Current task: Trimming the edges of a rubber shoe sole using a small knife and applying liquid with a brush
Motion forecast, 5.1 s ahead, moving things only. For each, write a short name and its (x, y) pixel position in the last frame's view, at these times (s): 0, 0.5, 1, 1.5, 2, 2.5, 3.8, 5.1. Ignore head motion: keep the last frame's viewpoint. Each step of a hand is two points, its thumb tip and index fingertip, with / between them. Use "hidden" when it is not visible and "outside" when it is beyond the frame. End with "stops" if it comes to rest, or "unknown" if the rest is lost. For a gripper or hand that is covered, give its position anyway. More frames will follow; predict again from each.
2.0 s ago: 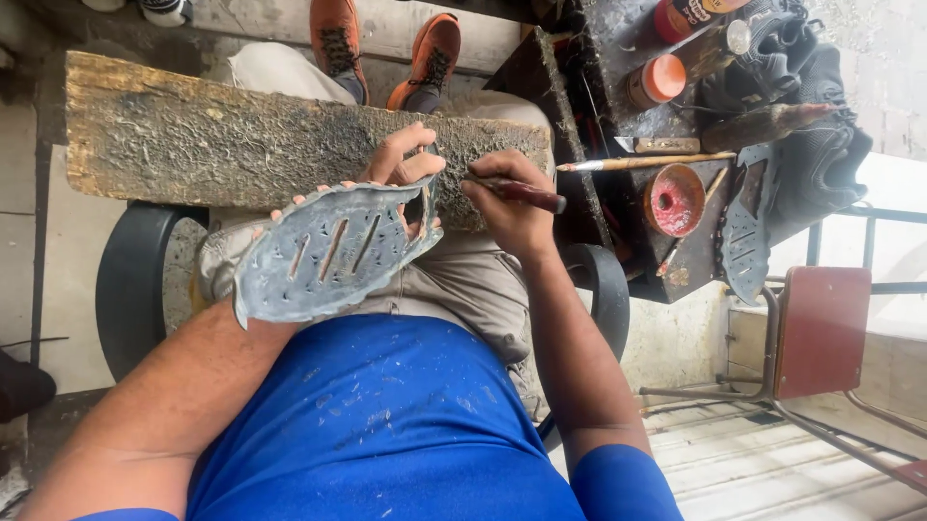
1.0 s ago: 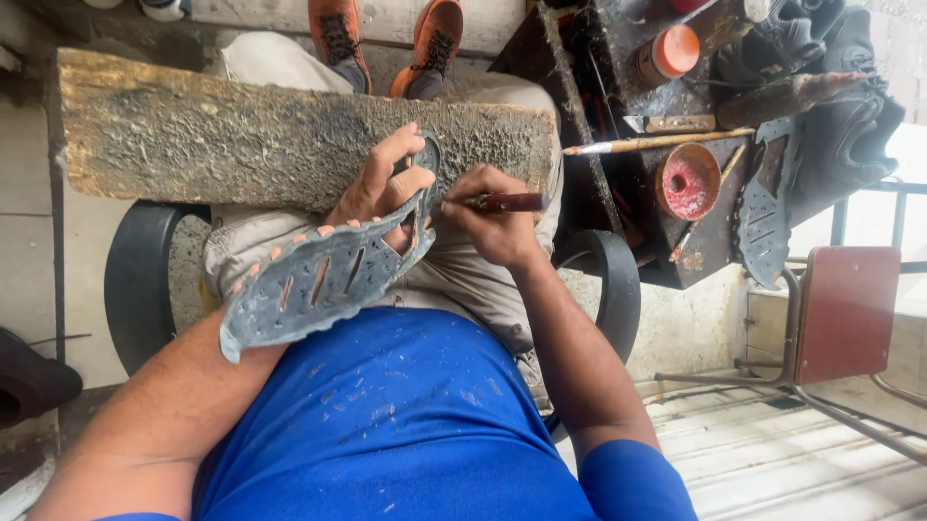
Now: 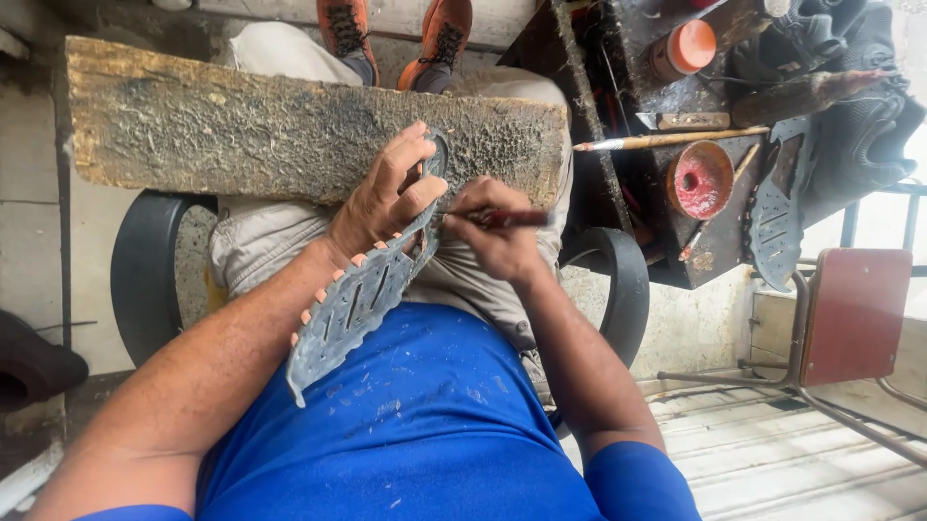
gray rubber shoe sole: (384, 268) (373, 262) (345, 222) (347, 228) (429, 216) (416, 194) (408, 214) (409, 179)
small knife with dark red handle: (497, 217) (506, 172) (504, 176) (514, 188) (513, 181) (499, 175) (486, 190) (510, 163)
left hand: (442, 201)/(442, 181) (443, 205)/(443, 177) (441, 200)/(456, 157) (440, 192)/(440, 150) (409, 163)/(462, 138) (402, 153)/(423, 100) (400, 182)/(429, 155) (396, 183)/(420, 150)
right hand: (443, 215)/(457, 209) (457, 179)/(468, 170) (453, 159)/(462, 159) (459, 197)/(471, 188) (464, 182)/(471, 176) (446, 172)/(455, 162) (444, 181)/(451, 173) (450, 166)/(461, 161)

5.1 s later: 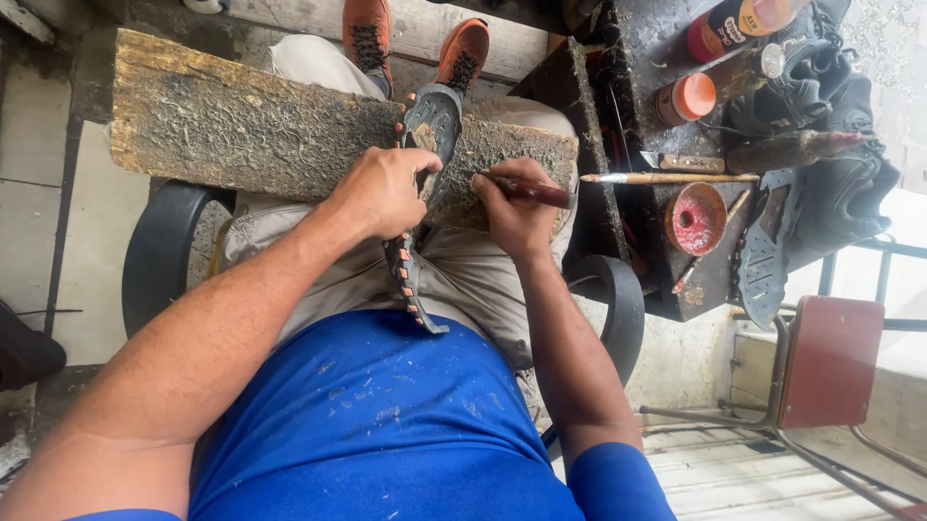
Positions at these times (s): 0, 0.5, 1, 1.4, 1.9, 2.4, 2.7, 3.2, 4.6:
gray rubber shoe sole: (424, 195) (423, 195) (420, 210) (416, 182) (417, 187) (416, 188) (415, 177) (389, 178) (370, 206)
small knife with dark red handle: (521, 188) (508, 198) (494, 258) (507, 180) (492, 220) (483, 224) (508, 243) (491, 186) (439, 273)
left hand: (412, 199)/(437, 169) (412, 200)/(437, 169) (408, 200)/(435, 165) (412, 154)/(444, 115) (415, 160)/(440, 124) (414, 161)/(436, 130) (395, 183)/(418, 77) (382, 248)/(353, 205) (356, 225)/(351, 255)
right hand: (465, 187)/(476, 183) (453, 182)/(463, 180) (444, 244)/(453, 241) (463, 167)/(470, 163) (470, 209)/(459, 206) (457, 209)/(449, 208) (453, 244)/(461, 240) (445, 192)/(463, 171) (398, 267)/(403, 258)

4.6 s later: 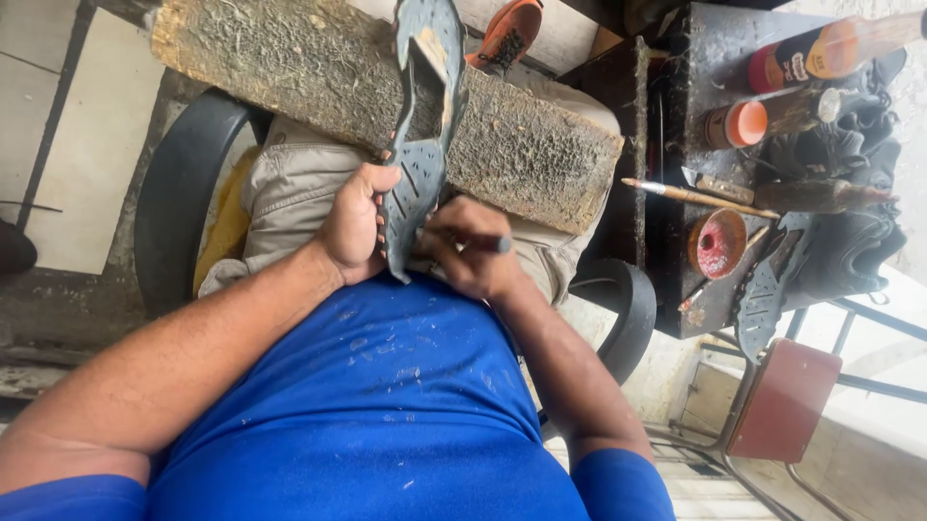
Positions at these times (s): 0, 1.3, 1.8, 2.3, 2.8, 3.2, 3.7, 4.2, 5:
gray rubber shoe sole: (420, 156) (444, 134) (483, 103) (500, 88) (493, 64) (517, 62) (530, 94) (472, 161) (515, 140)
small knife with dark red handle: (471, 240) (485, 238) (567, 241) (587, 253) (540, 303) (612, 266) (549, 329) (506, 268) (540, 182)
left hand: (402, 174)/(390, 203) (432, 147)/(431, 173) (443, 117)/(478, 112) (441, 110)/(510, 97) (455, 108)/(533, 51) (456, 102)/(565, 20) (465, 121)/(559, 87) (462, 195)/(470, 215) (464, 141)/(482, 40)
right hand: (430, 226)/(438, 218) (445, 221)/(457, 223) (501, 203)/(525, 213) (501, 247)/(529, 246) (480, 283)/(490, 285) (517, 270)/(522, 273) (466, 299)/(475, 304) (478, 227)/(480, 231) (504, 161)/(513, 159)

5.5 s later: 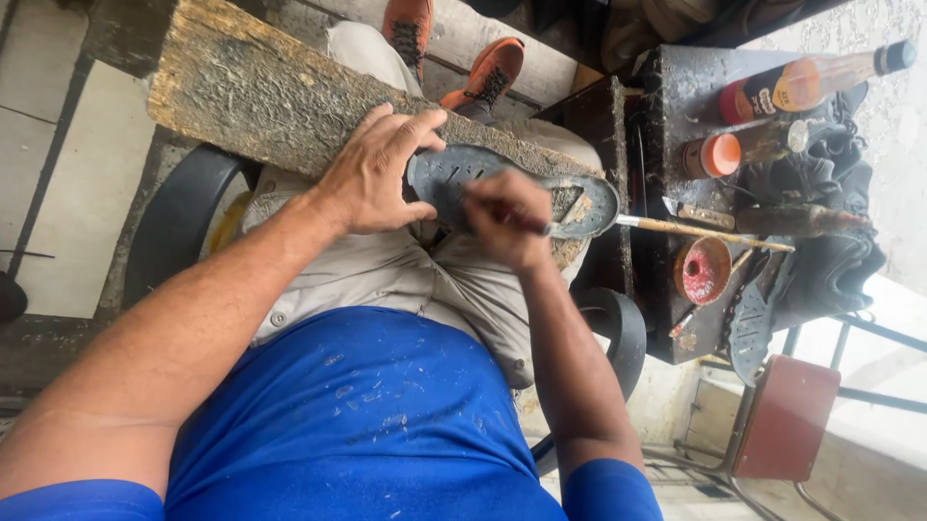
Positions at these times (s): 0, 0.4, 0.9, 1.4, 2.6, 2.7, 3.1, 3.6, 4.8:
gray rubber shoe sole: (490, 171) (499, 180) (506, 190) (506, 189) (512, 191) (511, 198) (510, 198) (512, 206) (469, 180)
small knife with dark red handle: (514, 216) (509, 239) (517, 245) (543, 238) (578, 228) (557, 246) (567, 257) (693, 299) (753, 256)
left hand: (431, 215)/(441, 106) (429, 214)/(442, 111) (431, 217)/(442, 116) (429, 220)/(440, 125) (436, 217)/(439, 135) (436, 219)/(439, 132) (436, 219)/(442, 131) (430, 216)/(462, 151) (411, 204)/(442, 112)
right hand: (464, 201)/(467, 192) (478, 201)/(481, 203) (478, 217)/(480, 211) (500, 217)/(504, 216) (527, 215)/(529, 211) (536, 213)/(540, 207) (519, 242)/(522, 237) (671, 274)/(669, 271) (729, 235)/(701, 211)

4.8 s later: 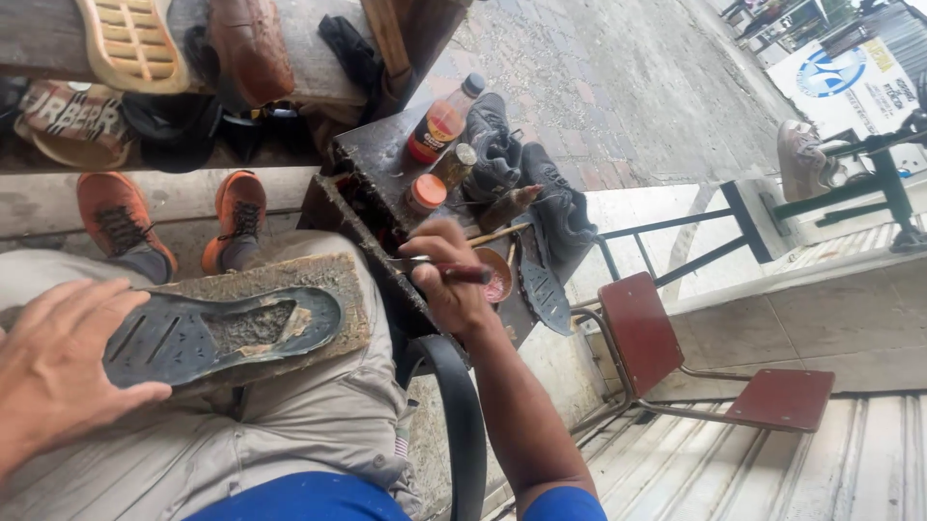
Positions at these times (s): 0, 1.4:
small knife with dark red handle: (449, 271) (418, 295)
left hand: (166, 392)/(142, 294) (215, 368)/(187, 276)
right hand: (414, 270)/(400, 257) (423, 305)/(420, 300)

